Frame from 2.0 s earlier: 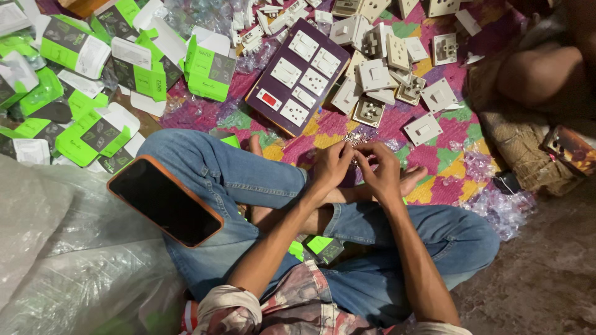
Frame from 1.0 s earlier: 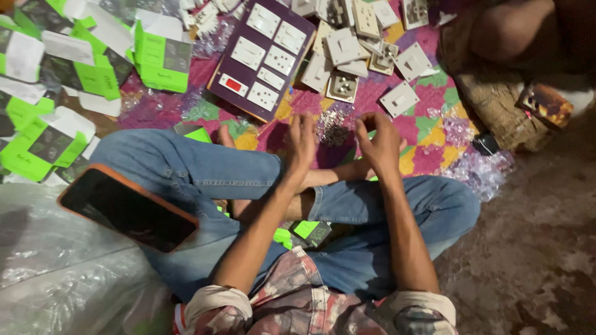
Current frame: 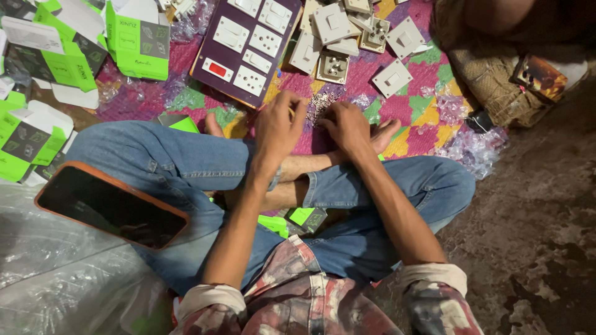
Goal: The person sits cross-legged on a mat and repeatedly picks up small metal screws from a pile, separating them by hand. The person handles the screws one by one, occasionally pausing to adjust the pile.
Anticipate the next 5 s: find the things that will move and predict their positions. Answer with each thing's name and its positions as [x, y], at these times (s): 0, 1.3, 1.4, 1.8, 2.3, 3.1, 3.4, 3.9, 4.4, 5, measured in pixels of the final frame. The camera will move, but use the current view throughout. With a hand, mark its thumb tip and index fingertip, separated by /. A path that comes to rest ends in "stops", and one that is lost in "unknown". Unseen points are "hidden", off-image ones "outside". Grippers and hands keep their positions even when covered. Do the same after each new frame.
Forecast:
small metal screw: hidden hidden hidden [326, 103] [321, 98] [316, 102] stops
left hand: [303, 101]/[298, 104] [310, 105]/[303, 107] [313, 106]/[305, 110] [326, 117]/[322, 104] [320, 108]/[319, 98] [312, 103]/[309, 100] [309, 103]/[309, 101] stops
right hand: [320, 122]/[330, 117] [326, 120]/[329, 115] [330, 116]/[329, 111] [328, 103]/[328, 102] [325, 103]/[323, 100] [322, 106]/[320, 102] [320, 103]/[317, 106] [319, 104]/[318, 103] [318, 105]/[319, 100] [323, 103]/[320, 95]

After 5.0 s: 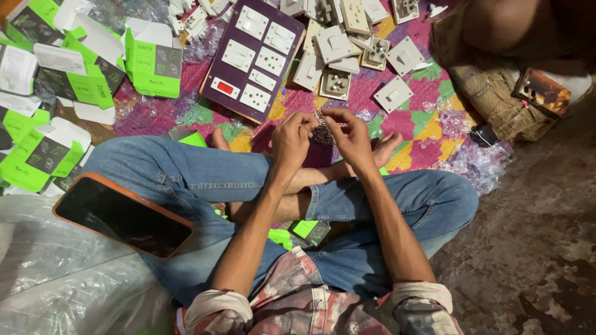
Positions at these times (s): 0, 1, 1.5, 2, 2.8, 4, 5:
left hand: [312, 121]/[312, 122] [311, 121]/[312, 123] [311, 121]/[312, 123] [312, 122]/[312, 124] [312, 122]/[312, 122] [310, 117]/[308, 126] [310, 114]/[310, 134]
right hand: [327, 122]/[325, 115] [325, 121]/[324, 121] [326, 119]/[329, 124] [325, 120]/[325, 119] [326, 121]/[323, 113] [315, 129]/[317, 121] [316, 128]/[318, 122]

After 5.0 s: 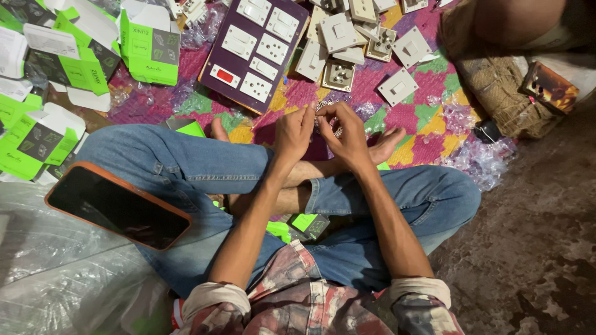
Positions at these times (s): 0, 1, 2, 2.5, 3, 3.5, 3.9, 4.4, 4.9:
left hand: [313, 104]/[312, 125] [296, 97]/[305, 119] [317, 111]/[317, 106] [317, 110]/[316, 110] stops
right hand: [319, 119]/[321, 113] [328, 119]/[334, 108] [325, 112]/[325, 106] [324, 111]/[325, 109] [326, 108]/[325, 100] [325, 107]/[323, 106] [324, 109]/[324, 107] [321, 110]/[321, 105] [323, 110]/[324, 102]

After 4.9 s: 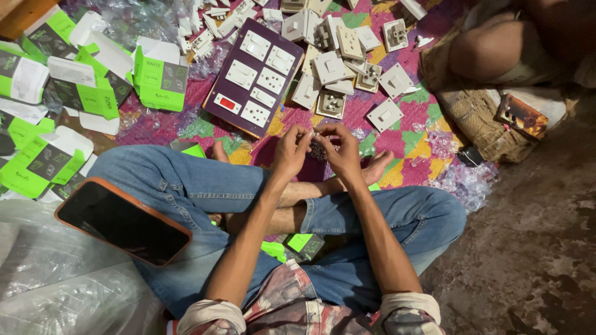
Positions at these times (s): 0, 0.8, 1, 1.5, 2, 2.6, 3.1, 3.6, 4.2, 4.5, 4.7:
left hand: [310, 134]/[308, 135] [310, 135]/[308, 136] [307, 132]/[306, 136] [306, 130]/[306, 136] [306, 129]/[306, 141] [295, 121]/[297, 136] [297, 124]/[298, 137] [299, 125]/[299, 136] [316, 141]/[313, 135] [314, 136]/[312, 134] [312, 135]/[307, 132]
right hand: [317, 136]/[319, 128] [316, 136]/[316, 132] [313, 137]/[313, 133] [311, 140]/[312, 135] [311, 139]/[312, 135] [329, 149]/[336, 138] [316, 149]/[317, 141] [318, 148]/[321, 144] [321, 134]/[319, 136] stops

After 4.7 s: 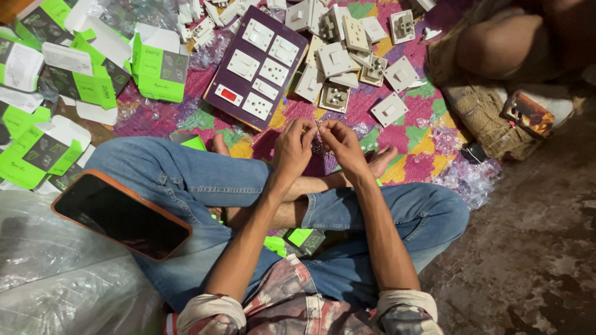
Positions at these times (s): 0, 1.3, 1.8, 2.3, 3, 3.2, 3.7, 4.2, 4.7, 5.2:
left hand: [314, 128]/[310, 125] [313, 130]/[309, 129] [312, 129]/[309, 128] [312, 129]/[309, 129] [307, 126]/[305, 131] [305, 125]/[309, 138] [306, 122]/[305, 133] [306, 121]/[305, 133] [302, 119]/[299, 129] [304, 121]/[299, 131]
right hand: [321, 129]/[318, 130] [319, 130]/[318, 128] [319, 131]/[319, 131] [318, 132]/[320, 125] [313, 134]/[314, 130] [312, 135]/[314, 130] [311, 135]/[313, 131] [311, 135]/[313, 130] [343, 132]/[353, 118] [338, 130]/[338, 121]

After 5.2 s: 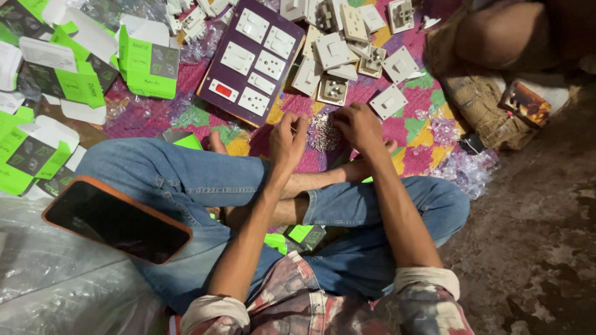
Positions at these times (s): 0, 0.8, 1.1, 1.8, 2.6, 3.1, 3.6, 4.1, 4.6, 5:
left hand: [305, 115]/[300, 124] [325, 132]/[324, 121] [323, 129]/[320, 121] [319, 128]/[318, 125] [319, 128]/[318, 124] [322, 130]/[318, 128] [314, 124]/[311, 133] stops
right hand: [339, 123]/[339, 113] [331, 128]/[329, 126] [330, 127]/[327, 127] [325, 128]/[322, 126] [325, 129]/[325, 126] [326, 129]/[323, 126] [322, 131]/[322, 127] stops

